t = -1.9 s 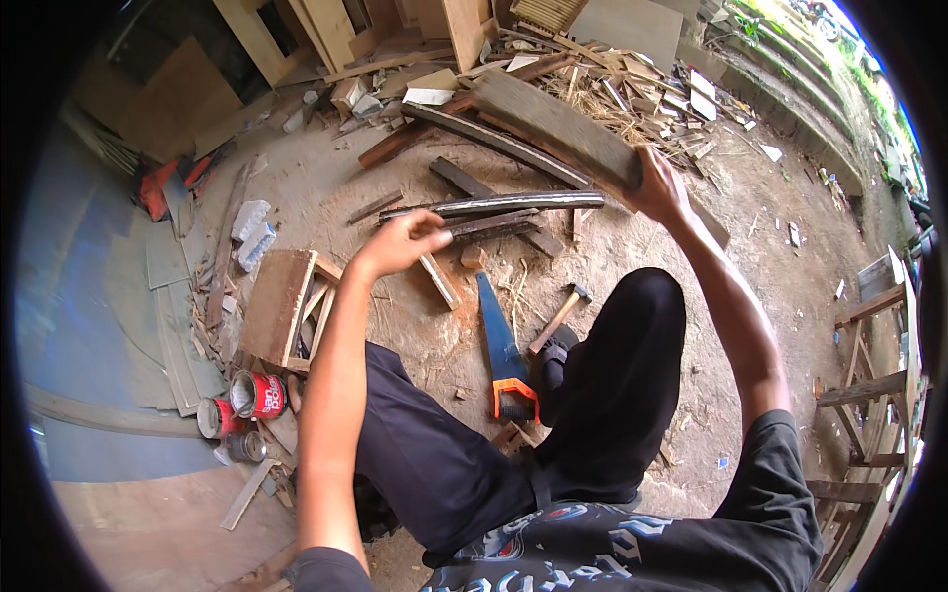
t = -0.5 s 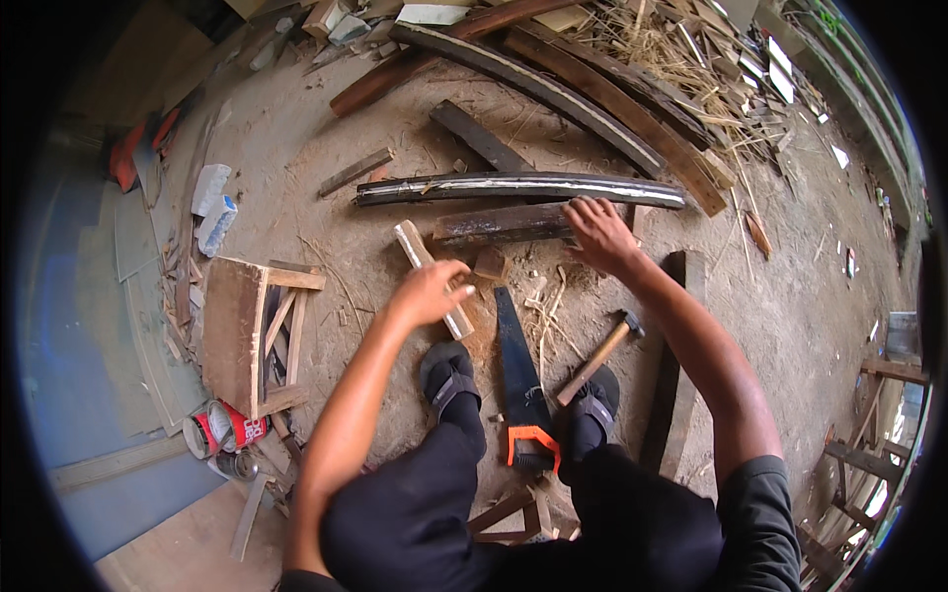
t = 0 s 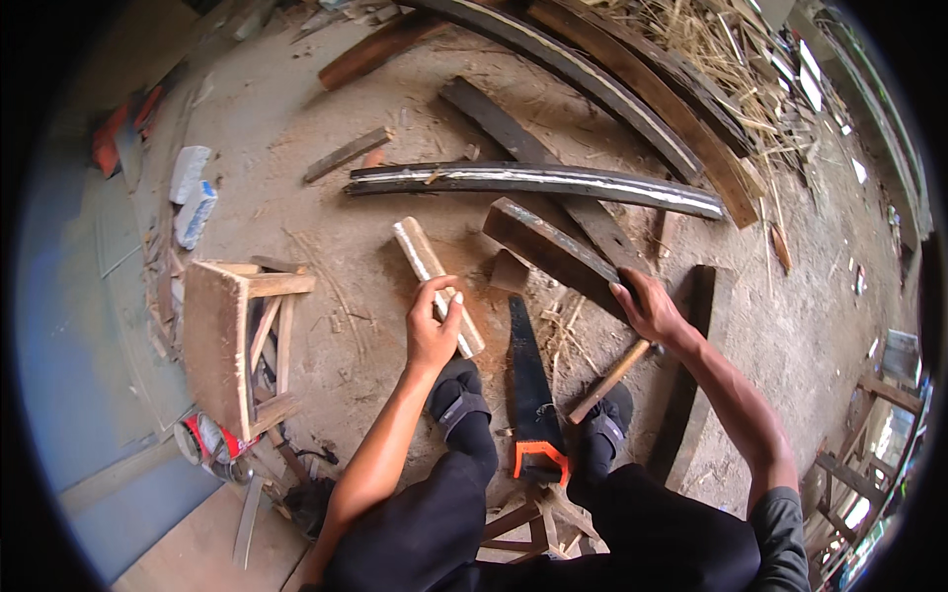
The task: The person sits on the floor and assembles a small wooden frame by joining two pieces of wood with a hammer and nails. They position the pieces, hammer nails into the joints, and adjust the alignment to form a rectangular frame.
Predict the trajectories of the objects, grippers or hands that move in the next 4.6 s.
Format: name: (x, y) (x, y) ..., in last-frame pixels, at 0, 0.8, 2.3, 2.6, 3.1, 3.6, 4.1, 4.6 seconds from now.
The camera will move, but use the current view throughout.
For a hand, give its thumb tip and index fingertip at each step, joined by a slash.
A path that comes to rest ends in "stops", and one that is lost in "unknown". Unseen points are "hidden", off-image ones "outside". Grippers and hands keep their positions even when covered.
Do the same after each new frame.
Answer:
short dark wood block: (560, 256) (683, 280) stops
short pale wood plank: (437, 284) (484, 288) (699, 298) stops
flat dark grey plank: (542, 166) (542, 166) (547, 176) (560, 187) (556, 195) (560, 200) (556, 198) (548, 194)
left hand: (459, 299)/(454, 282) (499, 346)/(485, 303) (506, 336)/(514, 331) (503, 337)/(511, 332) (504, 343)/(511, 338) stops
right hand: (615, 290)/(620, 269) (656, 338)/(688, 308) (590, 252)/(597, 240) (603, 238)/(567, 252) (578, 265)/(579, 271) (583, 269)/(579, 274) (549, 296)/(578, 278) (568, 290)/(592, 264)

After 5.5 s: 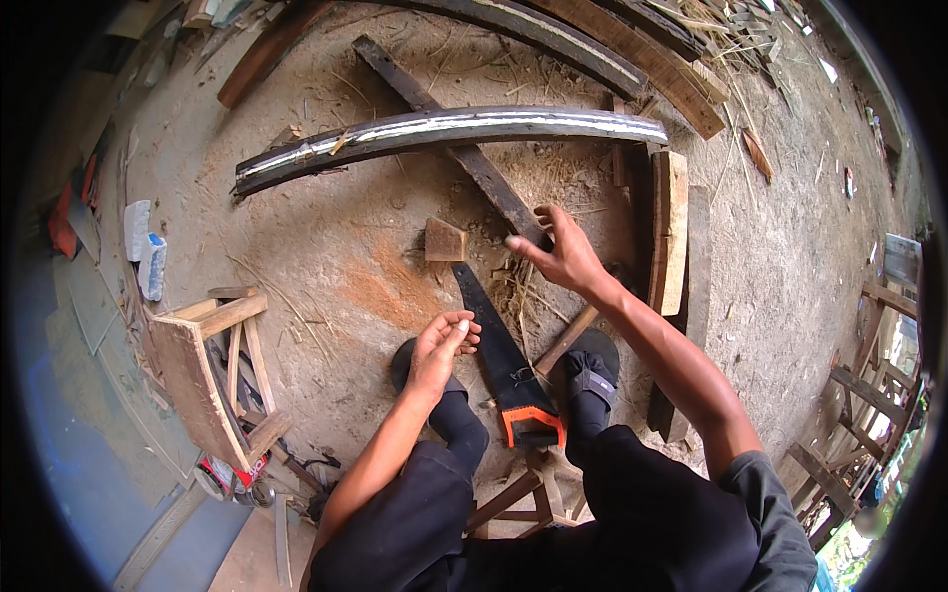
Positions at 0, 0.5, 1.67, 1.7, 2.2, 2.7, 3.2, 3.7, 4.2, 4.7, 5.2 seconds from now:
flat dark grey plank: (459, 148) (473, 161) (451, 184) (449, 185) (434, 179) (462, 144) (477, 151) stops
black beam with white stripe: (447, 127) (447, 127) (447, 127) (447, 127) (447, 127) (447, 127) (447, 127) (474, 103) (377, 96) (373, 102) (353, 88)
dark reddish beam with pale stripe: (507, 21) (507, 21) (507, 21) (507, 21) (507, 21) (507, 21) (507, 21) (507, 21) (507, 21) (449, 1) outside
right hand: (517, 237)/(541, 218) (526, 233)/(541, 241) (493, 261)/(493, 273) (495, 262)/(492, 273) (470, 252)/(452, 260) (529, 228)/(550, 183) (553, 164)/(564, 112) (564, 128)/(551, 90) (525, 72)/(509, 32) (601, 93)/(619, 57) (593, 76)/(612, 59)

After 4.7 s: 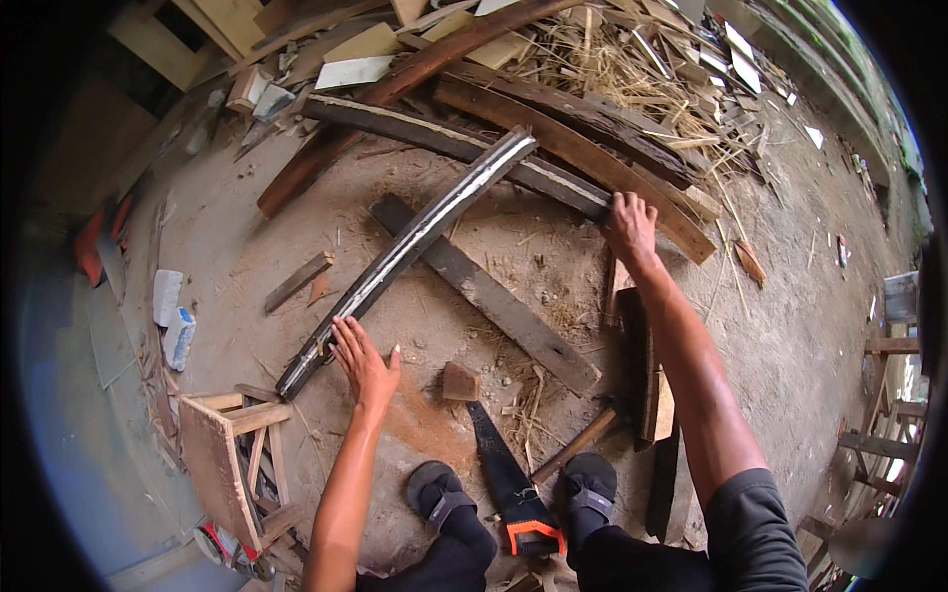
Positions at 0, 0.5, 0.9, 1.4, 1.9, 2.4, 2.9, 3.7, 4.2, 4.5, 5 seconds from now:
black beam with white stripe: (400, 252) (382, 238) (385, 242) (381, 232) (366, 229) stops
dark reddish beam with pale stripe: (467, 148) (461, 149) (464, 181) (465, 200) (459, 220) (462, 219) (475, 233) stops
long light brown beam: (585, 152) (585, 152) (585, 152) (585, 152) (585, 152) (585, 152) (599, 174) (573, 198) (579, 205) (569, 198) (569, 198)
left hand: (392, 349)/(348, 316) (361, 339)/(318, 307) (345, 325)/(314, 303) (337, 328)/(306, 310) (337, 309)/(308, 289) (358, 332)/(326, 297) (409, 355)/(382, 313) (421, 371)/(399, 333) (427, 371)/(407, 331) (433, 370)/(415, 330) (433, 378)/(411, 339)
right hand: (602, 230)/(618, 192) (593, 227)/(610, 203) (565, 249)/(569, 252) (605, 311)/(622, 270) (597, 325)/(605, 288) (585, 322)/(603, 278) (636, 225)/(670, 188) (635, 255)/(652, 236) (626, 272)/(642, 242) (588, 289)/(608, 252) (578, 316)/(580, 275)

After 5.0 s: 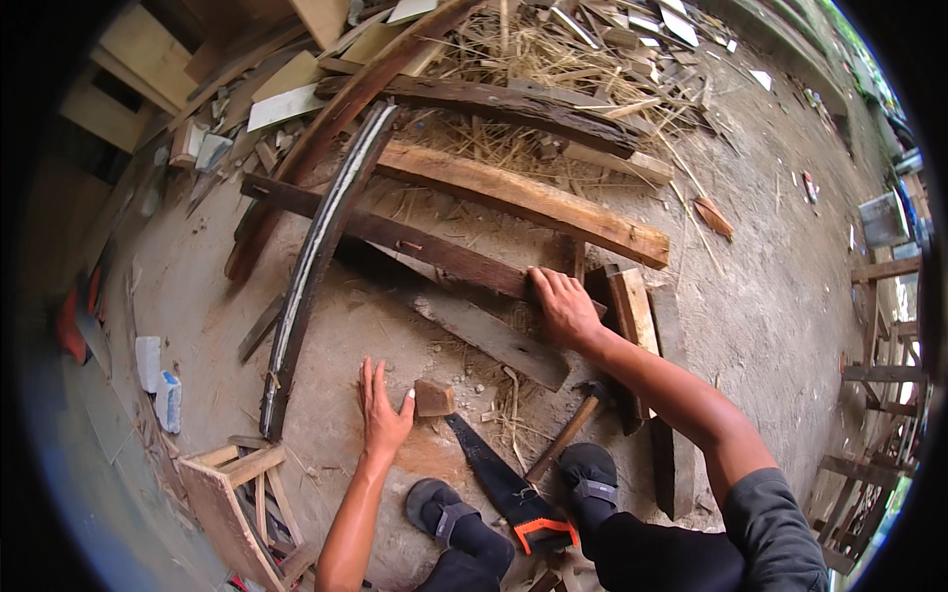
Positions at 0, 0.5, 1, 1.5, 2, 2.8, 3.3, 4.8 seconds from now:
black beam with white stripe: (315, 255) (315, 255) (324, 266) (247, 252) (233, 281) stops
dark reddish beam with pale stripe: (422, 247) (411, 237) (402, 228) (414, 219) (413, 259) (313, 367) (229, 409) (197, 397)
claw hammer with wooden handle: (566, 434) (566, 434) (566, 434) (566, 434) (566, 434) (557, 438) (569, 416) (420, 573)
left hand: (408, 396)/(379, 361) (374, 381)/(333, 352) (312, 351)/(280, 341) (265, 335)/(234, 341) (294, 317)/(264, 308) (262, 386)/(284, 361) (230, 512)/(242, 449) (222, 531)/(233, 467)
right hand: (542, 308)/(535, 267) (546, 295)/(540, 267) (542, 302)/(549, 266) (542, 297)/(550, 260) (520, 361)/(530, 332) (559, 411)/(578, 429) (567, 401)/(575, 405) (397, 575)/(429, 564)

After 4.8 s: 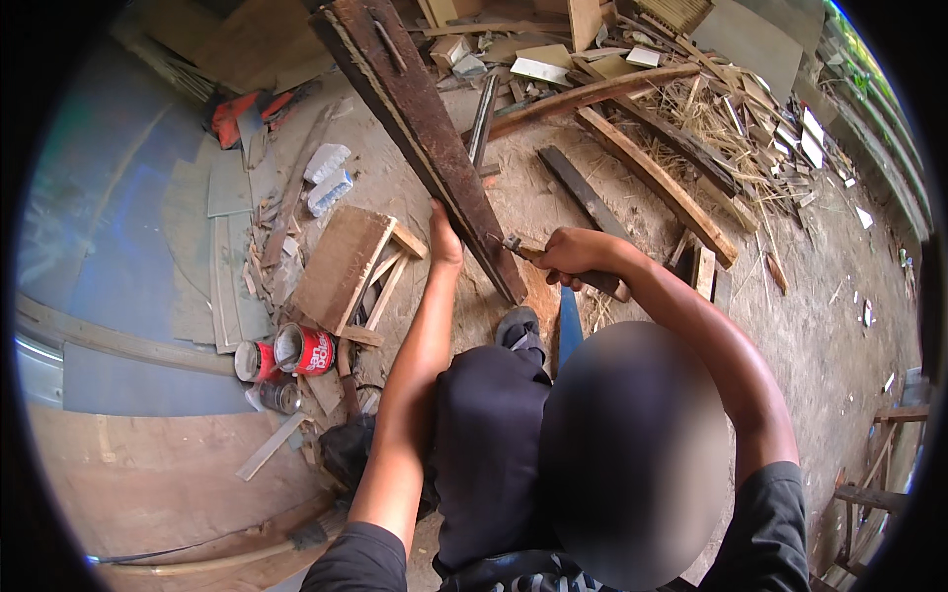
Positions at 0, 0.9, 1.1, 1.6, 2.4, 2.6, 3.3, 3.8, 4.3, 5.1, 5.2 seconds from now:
dark reddish beam with pale stripe: (437, 160) (421, 162) (416, 159) (403, 169) (396, 168) (402, 163) (390, 162) (410, 163) (408, 155) stops
claw hammer with wooden handle: (560, 265) (542, 275) (539, 266) (531, 272) (513, 266) (521, 272) (553, 289) (565, 260) (590, 205) (614, 272) (609, 274)
left hand: (426, 200)/(460, 186) (410, 199)/(432, 179) (408, 199)/(426, 179) (387, 176)/(389, 161) (396, 134)/(372, 140) (401, 131)/(374, 136) (376, 122)/(357, 126) (408, 142)/(411, 140) (416, 150)/(399, 144) (438, 138)/(390, 136) (433, 137)/(395, 130)
right hand: (542, 264)/(557, 279) (528, 286)/(536, 291) (516, 265)/(534, 279) (512, 271)/(522, 277) (510, 282)/(523, 278) (525, 291)/(541, 289) (551, 306)/(558, 304) (563, 278)/(581, 286) (591, 229)/(612, 238) (595, 254)/(598, 272) (591, 255)/(594, 275)

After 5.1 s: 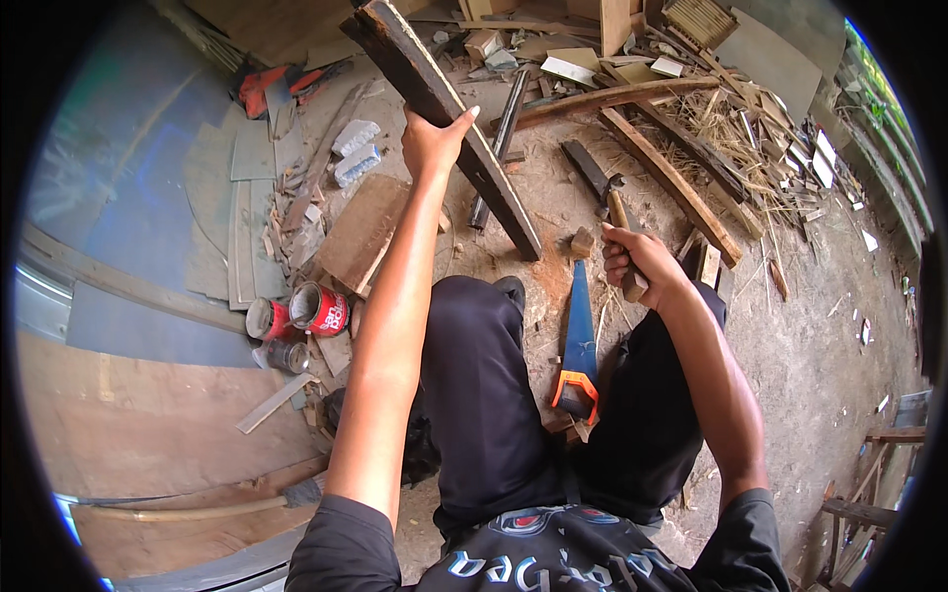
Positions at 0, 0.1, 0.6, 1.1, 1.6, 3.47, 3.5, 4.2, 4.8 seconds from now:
dark reddish beam with pale stripe: (453, 126) (450, 125) (418, 155) (406, 160) (405, 163) (420, 181) stops
left hand: (474, 112)/(430, 107) (470, 111)/(436, 102) (394, 167)/(411, 129) (393, 151)/(385, 129) (396, 129)/(351, 150) (401, 199)/(441, 140) (398, 198)/(438, 142) (360, 136)/(397, 123) (336, 174)/(368, 131)

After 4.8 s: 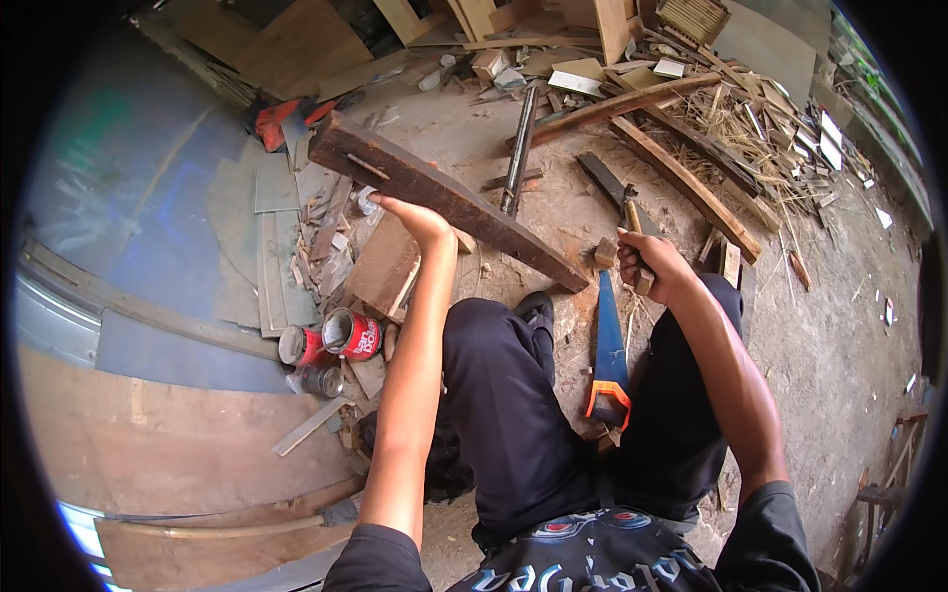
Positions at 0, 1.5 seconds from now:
dark reddish beam with pale stripe: (444, 200) (566, 208)
claw hammer with wooden handle: (637, 240) (774, 207)
left hand: (363, 201)/(390, 159) (397, 280)/(421, 245)
right hand: (620, 230)/(624, 243) (752, 164)/(751, 179)

